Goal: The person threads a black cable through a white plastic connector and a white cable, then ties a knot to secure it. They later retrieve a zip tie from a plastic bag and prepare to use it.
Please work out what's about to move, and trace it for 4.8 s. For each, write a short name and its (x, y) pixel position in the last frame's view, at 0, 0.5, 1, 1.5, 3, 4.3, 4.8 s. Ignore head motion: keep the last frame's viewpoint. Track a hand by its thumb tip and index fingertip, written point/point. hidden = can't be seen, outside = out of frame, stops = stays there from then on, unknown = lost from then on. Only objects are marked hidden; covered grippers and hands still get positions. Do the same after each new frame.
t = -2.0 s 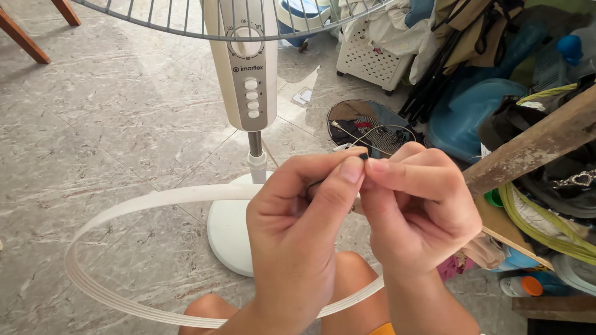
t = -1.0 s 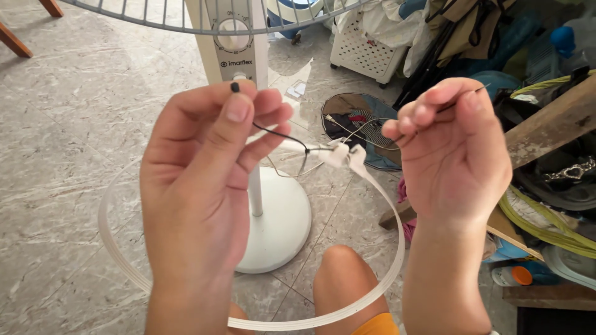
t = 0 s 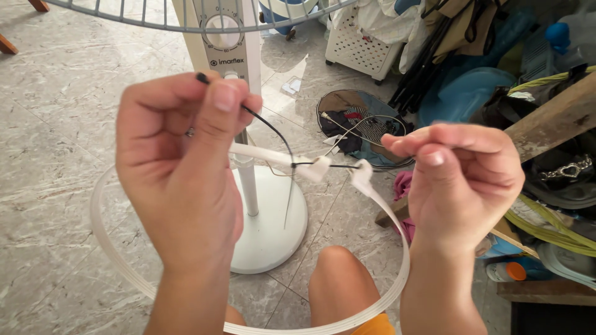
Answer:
white plastic fan guard ring: (261, 331) (262, 330) (265, 333) (270, 323) (273, 321) (277, 330) outside
black linked zip ties: (317, 165) (345, 172) (321, 171) (333, 162) (369, 173) (364, 210) (359, 195)
left hand: (219, 93)/(206, 100) (326, 135)/(313, 117) (291, 112)/(279, 104) (285, 94)/(285, 91) (352, 179)/(330, 189) (337, 163)/(339, 166) (334, 172)/(337, 178)
right hand: (436, 143)/(442, 128) (393, 128)/(411, 118) (425, 120)/(431, 108) (434, 130)/(424, 118) (437, 94)/(439, 102) (362, 188)/(354, 177) (384, 159)/(372, 144)

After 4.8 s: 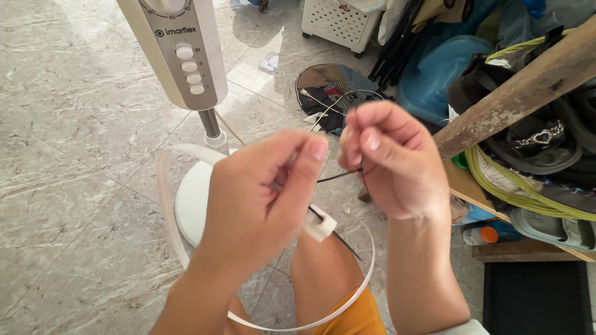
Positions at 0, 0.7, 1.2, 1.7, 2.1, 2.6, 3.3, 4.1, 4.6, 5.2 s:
black linked zip ties: (346, 174) (353, 198) (341, 189) (335, 189) (328, 180) (292, 110) (322, 129) (318, 134) (326, 151) (313, 139)
left hand: (319, 150)/(322, 157) (327, 142)/(315, 118) (320, 138)/(316, 129) (312, 127)/(304, 127) (291, 111)/(284, 116) (295, 117)/(287, 120) (312, 141)/(303, 140) (305, 123)/(298, 125) (300, 116)/(292, 121) (293, 114)/(285, 116)
right hand: (372, 134)/(359, 117) (336, 151)/(336, 143) (329, 158)/(330, 147) (329, 159)/(324, 147) (347, 186)/(336, 171) (384, 235)/(379, 229) (341, 136)/(351, 130) (316, 147)/(328, 133) (323, 184)/(323, 169) (321, 179)/(311, 145)

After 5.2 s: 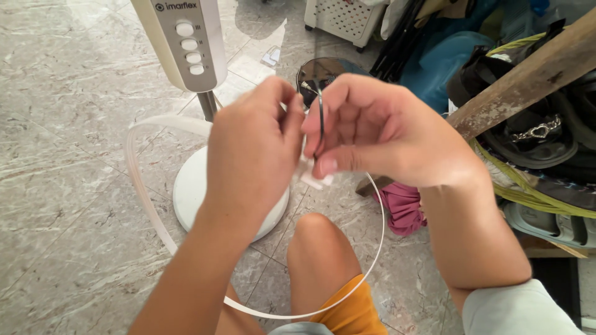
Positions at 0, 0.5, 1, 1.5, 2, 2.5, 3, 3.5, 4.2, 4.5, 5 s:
white plastic fan guard ring: (265, 315) (264, 305) (264, 310) (256, 307) (257, 305) (256, 302) (259, 298) (258, 299) (258, 300) (256, 300) (250, 291)
black linked zip ties: (321, 126) (314, 126) (307, 133) (268, 143) (314, 164) (318, 164) (326, 172) (332, 187) (339, 174) (344, 169) (339, 154)
left hand: (301, 100)/(293, 102) (304, 95)/(292, 100) (318, 113)/(307, 109) (282, 87)/(276, 96) (265, 86)/(259, 93) (270, 90)/(262, 102) (288, 129)/(276, 134) (294, 134)/(277, 137) (286, 131)/(274, 138) (291, 152)/(285, 154) (266, 135)/(255, 140)
right hand: (328, 166)/(319, 131) (320, 150)/(324, 130) (321, 158)/(323, 143) (306, 173)/(301, 154) (379, 186)/(369, 166) (399, 206)/(384, 199) (372, 187)/(370, 190) (368, 206)/(338, 201) (370, 172)/(370, 171) (385, 166)/(381, 170) (422, 159)/(419, 159)

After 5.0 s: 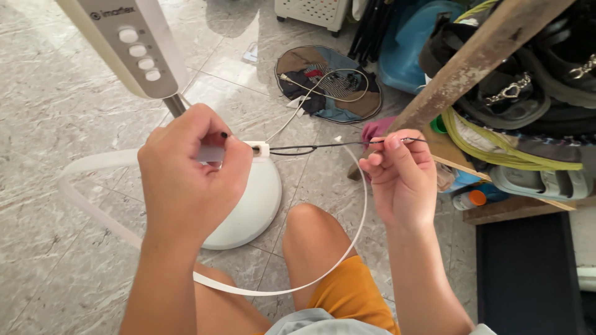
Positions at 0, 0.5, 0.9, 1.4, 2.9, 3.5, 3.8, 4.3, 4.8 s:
white plastic fan guard ring: (237, 291) (246, 287) (267, 279) (259, 283) (266, 271) (266, 273) (277, 264) stops
black linked zip ties: (313, 147) (365, 150) (348, 145) (319, 193) (296, 248) (292, 249) (293, 240) (289, 237) (283, 231)
left hand: (236, 138)/(225, 144) (339, 155)/(290, 151) (341, 161)/(331, 163) (323, 154)/(314, 155) (318, 198)/(313, 195) (317, 199)/(309, 198) (324, 186)/(312, 188) (330, 183)/(308, 183) (316, 183)/(300, 184)
right hand: (398, 141)/(395, 142) (346, 154)/(357, 151) (308, 173)/(310, 158) (359, 146)/(358, 146) (380, 184)/(357, 163) (375, 187)/(355, 167) (366, 191)/(344, 170) (341, 171)/(334, 166) (335, 169)/(341, 165)

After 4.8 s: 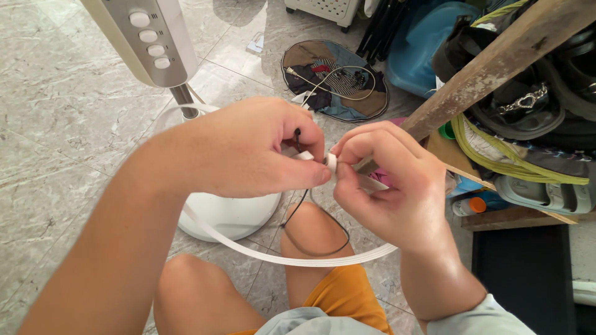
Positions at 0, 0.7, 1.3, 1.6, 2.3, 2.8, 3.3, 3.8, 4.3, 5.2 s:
white plastic fan guard ring: (279, 260) (280, 265) (293, 267) (294, 267) (296, 259) (288, 263) (302, 263) (289, 267) (287, 269) (300, 269)
black linked zip ties: (286, 225) (341, 157) (348, 149) (316, 120) (338, 153) (338, 157) (343, 149) (322, 178) (351, 170) (372, 161)
left hand: (323, 177)/(306, 178) (312, 167)/(312, 163) (317, 153)/(323, 151) (290, 160)/(300, 97) (318, 143)/(315, 136) (351, 196)/(344, 151) (344, 184)/(333, 159) (351, 201)/(331, 183) (342, 200)/(320, 179) (327, 166)/(316, 175)
right hand: (342, 164)/(349, 160) (397, 136)/(392, 140) (482, 105)/(466, 116) (488, 102)/(468, 121) (352, 194)/(355, 159) (355, 192)/(351, 157) (358, 196)/(354, 147) (365, 195)/(360, 182) (366, 180)/(373, 185) (360, 202)/(362, 138)

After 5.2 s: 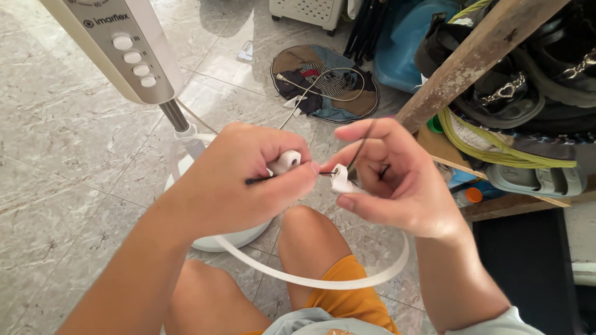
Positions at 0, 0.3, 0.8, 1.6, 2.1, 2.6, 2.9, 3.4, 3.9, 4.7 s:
white plastic fan guard ring: (289, 277) (287, 277) (286, 279) (282, 278) (283, 277) (278, 278) (272, 279) (272, 273) (260, 295) (257, 296)
black linked zip ties: (352, 166) (356, 173) (393, 172) (404, 145) (403, 139) (403, 142) (371, 143) (354, 148) (363, 141) (358, 138)
left hand: (309, 174)/(299, 183) (314, 175)/(306, 181) (284, 164)/(289, 133) (304, 164)/(306, 144) (299, 159)/(302, 142) (298, 158)/(301, 142) (311, 163)/(313, 135) (294, 133)/(274, 135) (302, 159)/(314, 147) (250, 157)/(277, 142)
right hand: (345, 206)/(341, 143) (340, 205)/(342, 153) (347, 173)/(349, 158) (363, 141)/(363, 145) (370, 135)/(368, 138) (365, 137)/(364, 141) (333, 144)/(332, 148) (307, 153)/(312, 139) (319, 146)/(323, 139) (317, 146)/(317, 137)

